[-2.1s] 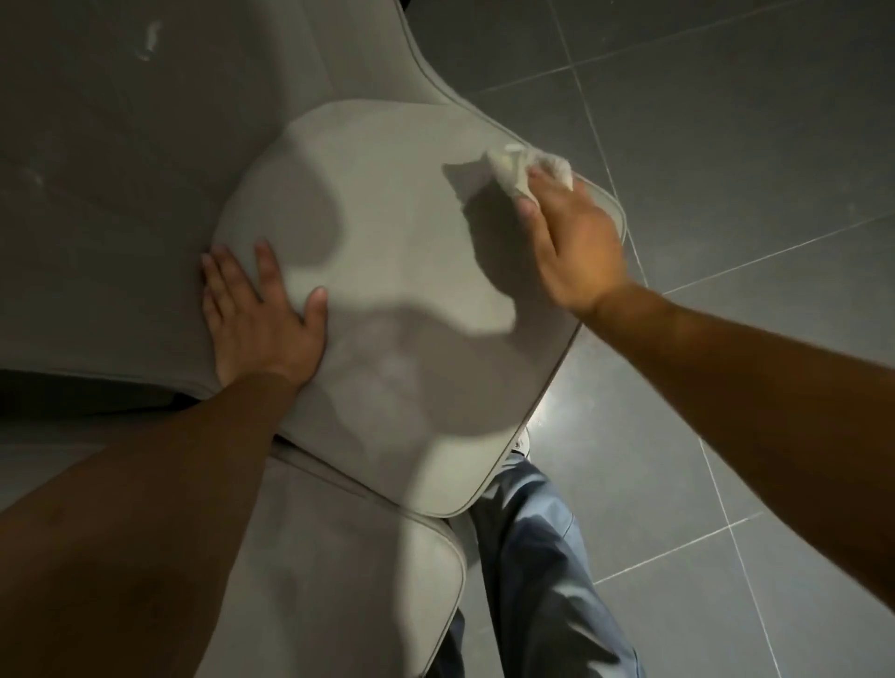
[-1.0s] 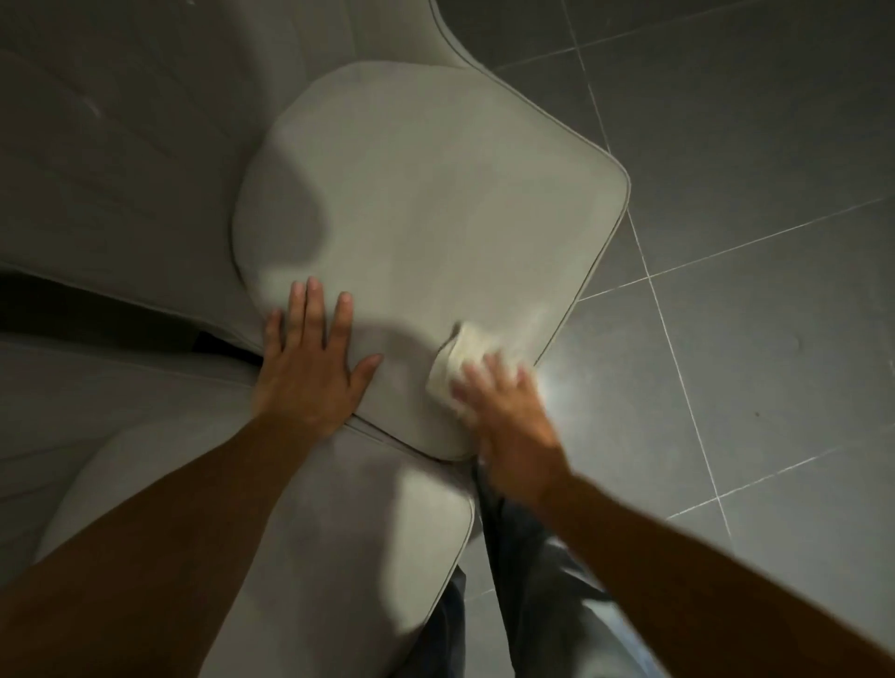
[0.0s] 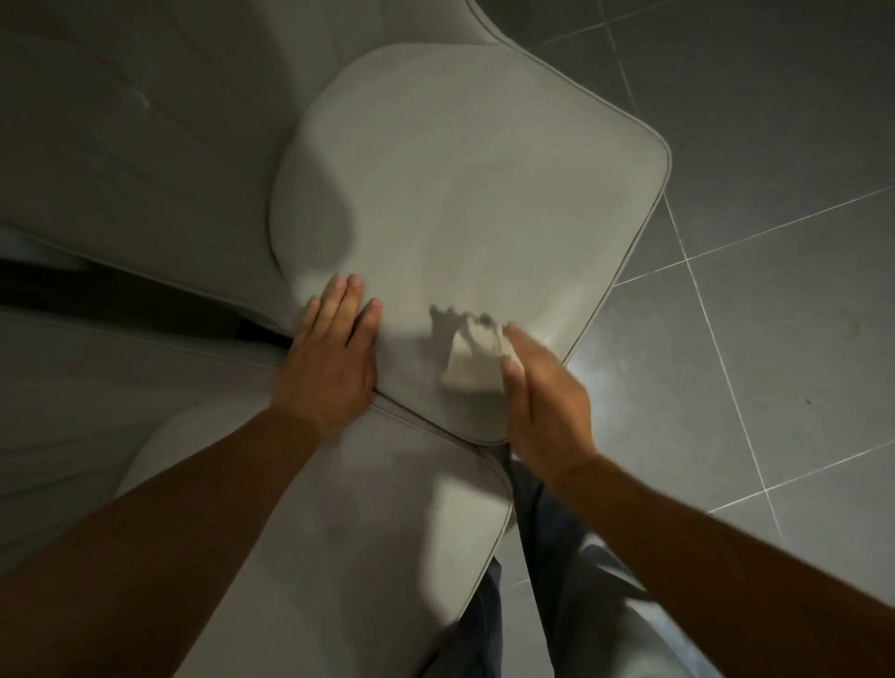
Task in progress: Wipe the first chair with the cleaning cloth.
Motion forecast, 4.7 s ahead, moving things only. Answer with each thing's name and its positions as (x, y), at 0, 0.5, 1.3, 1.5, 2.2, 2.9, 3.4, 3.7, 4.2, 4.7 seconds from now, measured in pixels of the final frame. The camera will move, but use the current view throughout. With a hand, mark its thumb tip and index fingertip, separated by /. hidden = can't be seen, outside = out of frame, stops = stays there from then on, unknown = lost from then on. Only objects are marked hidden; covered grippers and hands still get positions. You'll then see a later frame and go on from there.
white cleaning cloth: (478, 356) (445, 368) outside outside hidden hidden outside outside outside (194, 119)
left hand: (365, 341)/(364, 302) (309, 281)/(311, 235) unknown
right hand: (512, 351)/(504, 320) (450, 417)/(422, 399) outside outside unknown

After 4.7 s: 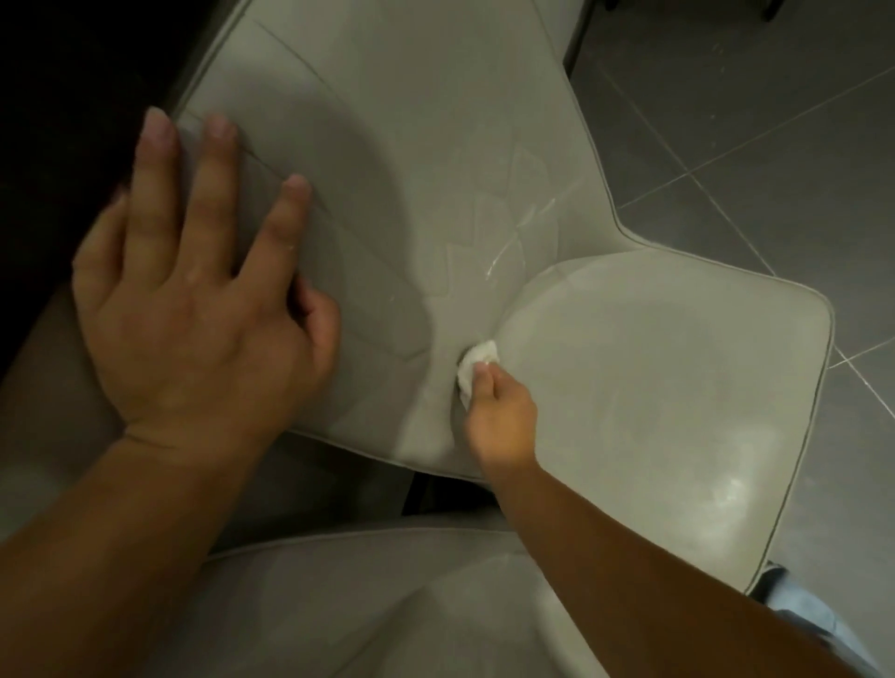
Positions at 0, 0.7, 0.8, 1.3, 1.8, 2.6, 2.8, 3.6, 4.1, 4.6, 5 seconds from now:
white cleaning cloth: (477, 366) (468, 306) (429, 224) (494, 329) (477, 158) (496, 171) (480, 142) (478, 86) (537, 268) (568, 125) (544, 47)
left hand: (289, 273)/(291, 175) (289, 267)/(283, 172) (292, 269)/(278, 165) (384, 288)/(308, 182) (439, 91)/outside outside outside outside outside outside outside
right hand: (485, 366)/(471, 372) (468, 328)/(448, 347) (418, 285)/(408, 259) (497, 334)/(487, 349) (435, 191)/(437, 190) (479, 186)/(492, 158) (474, 162)/(459, 143) (431, 137)/(442, 100) (515, 273)/(508, 280) (511, 136)/(563, 143) (473, 101)/(530, 54)

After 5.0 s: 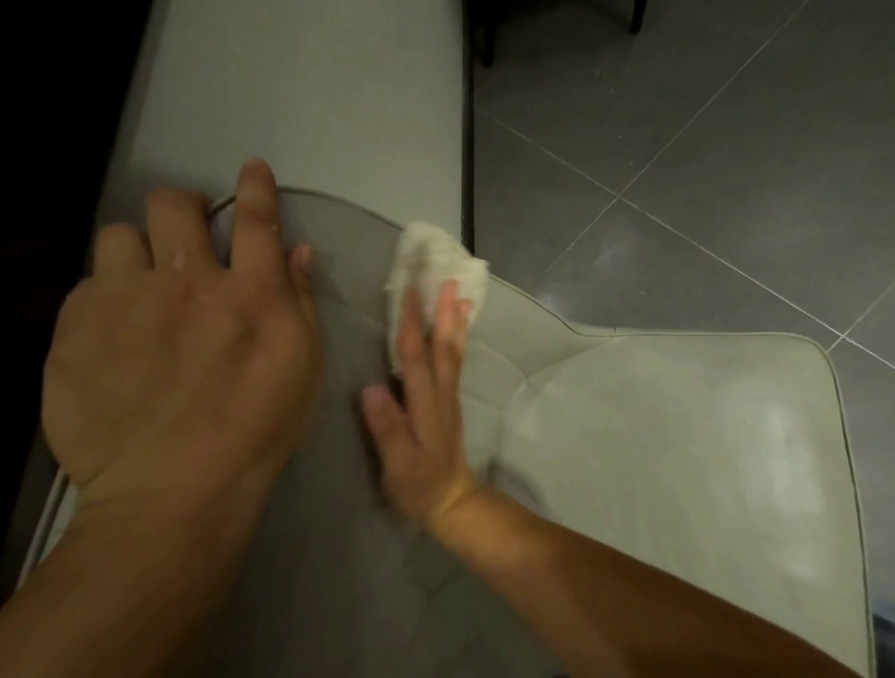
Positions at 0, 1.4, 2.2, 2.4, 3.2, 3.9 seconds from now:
white cleaning cloth: (435, 280) hidden hidden hidden (574, 409) (645, 368)

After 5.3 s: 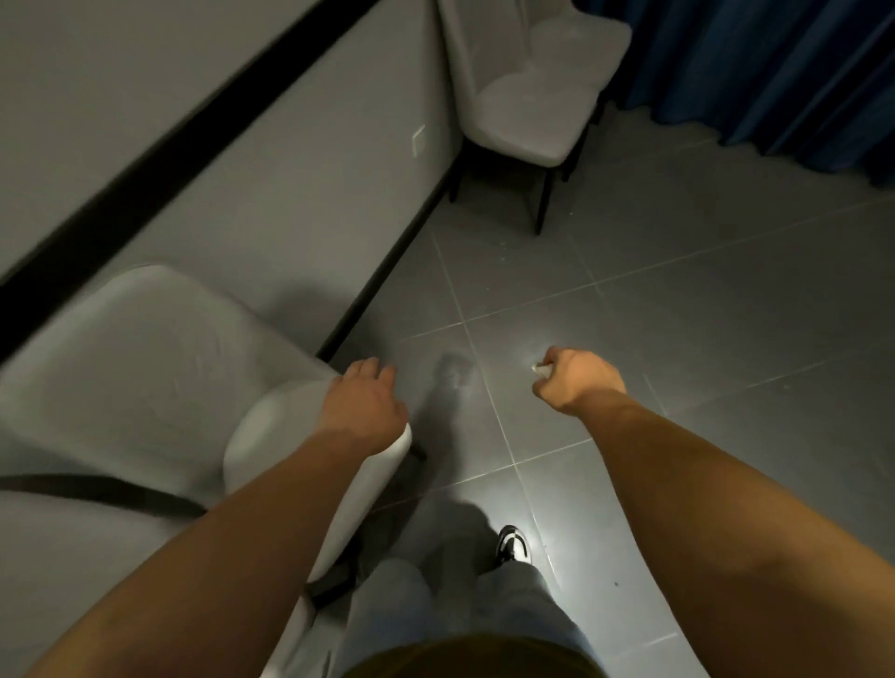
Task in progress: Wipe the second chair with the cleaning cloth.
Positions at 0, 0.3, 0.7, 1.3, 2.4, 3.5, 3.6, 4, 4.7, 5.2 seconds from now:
white cleaning cloth: (543, 370) (552, 311) (537, 189) (572, 102) outside outside outside (486, 8) outside outside
left hand: (400, 398)/(389, 361) (403, 344)/(387, 317) (432, 217)/(420, 207) (459, 116)/(448, 110) outside outside outside outside outside outside
right hand: (542, 380)/(543, 366) (552, 320)/(551, 309) (533, 194)/(540, 189) (569, 104)/(572, 106) outside outside outside outside/(484, 9) outside outside

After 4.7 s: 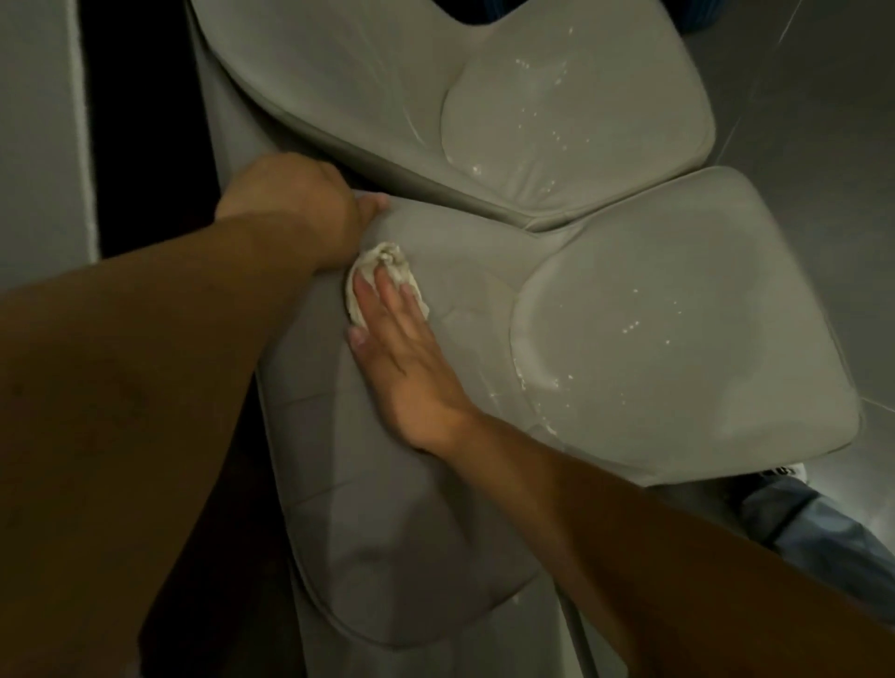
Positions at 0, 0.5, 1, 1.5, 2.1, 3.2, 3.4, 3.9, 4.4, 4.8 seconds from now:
white cleaning cloth: (385, 281) (337, 374) (423, 543) (529, 432) (512, 424) (371, 335) (331, 327) (399, 294) (313, 215) (459, 228)
left hand: (381, 193)/(308, 179) (377, 194)/(313, 184) (387, 242)/(383, 209) (440, 387)/(432, 321) (458, 438)/(441, 358) (420, 511)/(340, 434) (425, 497)/(342, 421) (430, 488)/(344, 422) stops
right hand: (357, 326)/(364, 273) (319, 435)/(301, 366) (419, 645)/(389, 557) (527, 446)/(520, 435) (499, 453)/(498, 425) (393, 360)/(362, 357) (328, 357)/(332, 339) (410, 324)/(401, 274) (297, 252)/(318, 190) (445, 248)/(470, 232)

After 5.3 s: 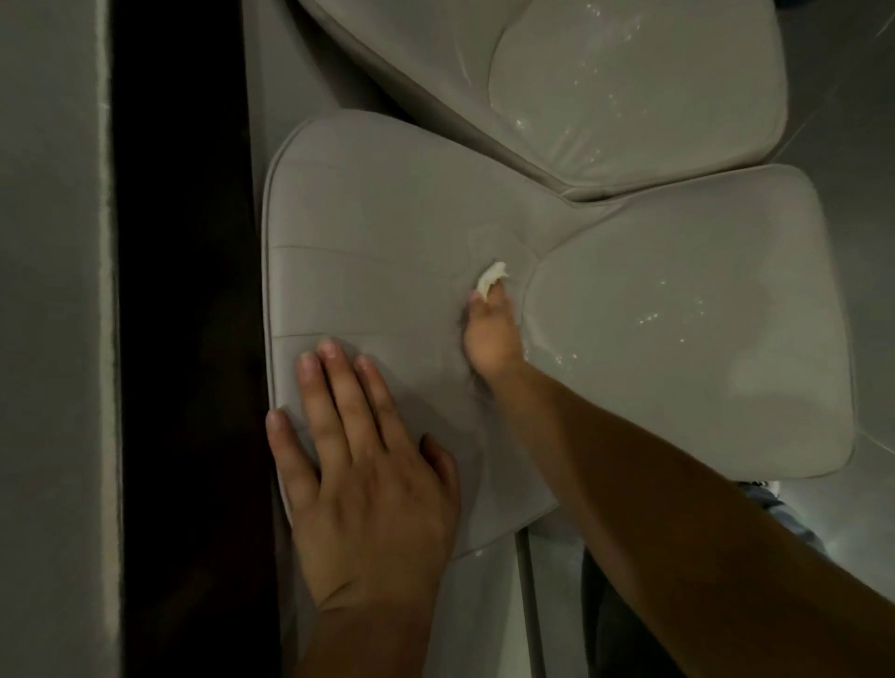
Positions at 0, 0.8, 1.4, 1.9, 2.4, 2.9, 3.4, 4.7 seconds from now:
white cleaning cloth: (491, 280) (497, 303) (448, 237) (507, 166) (541, 180) (510, 316) (598, 329) (550, 354)
left hand: (419, 436)/(350, 357) (431, 149)/(377, 99) (434, 131)/(372, 111) (453, 195)/(446, 122) (455, 212)/(436, 124) (470, 251)/(492, 158) (512, 230)/(509, 150) (527, 213)/(509, 160)
right hand: (478, 295)/(494, 282) (469, 314)/(495, 307) (419, 256)/(454, 208) (488, 196)/(513, 167) (528, 207)/(538, 189) (496, 330)/(506, 314) (600, 342)/(581, 341) (546, 392)/(527, 384)

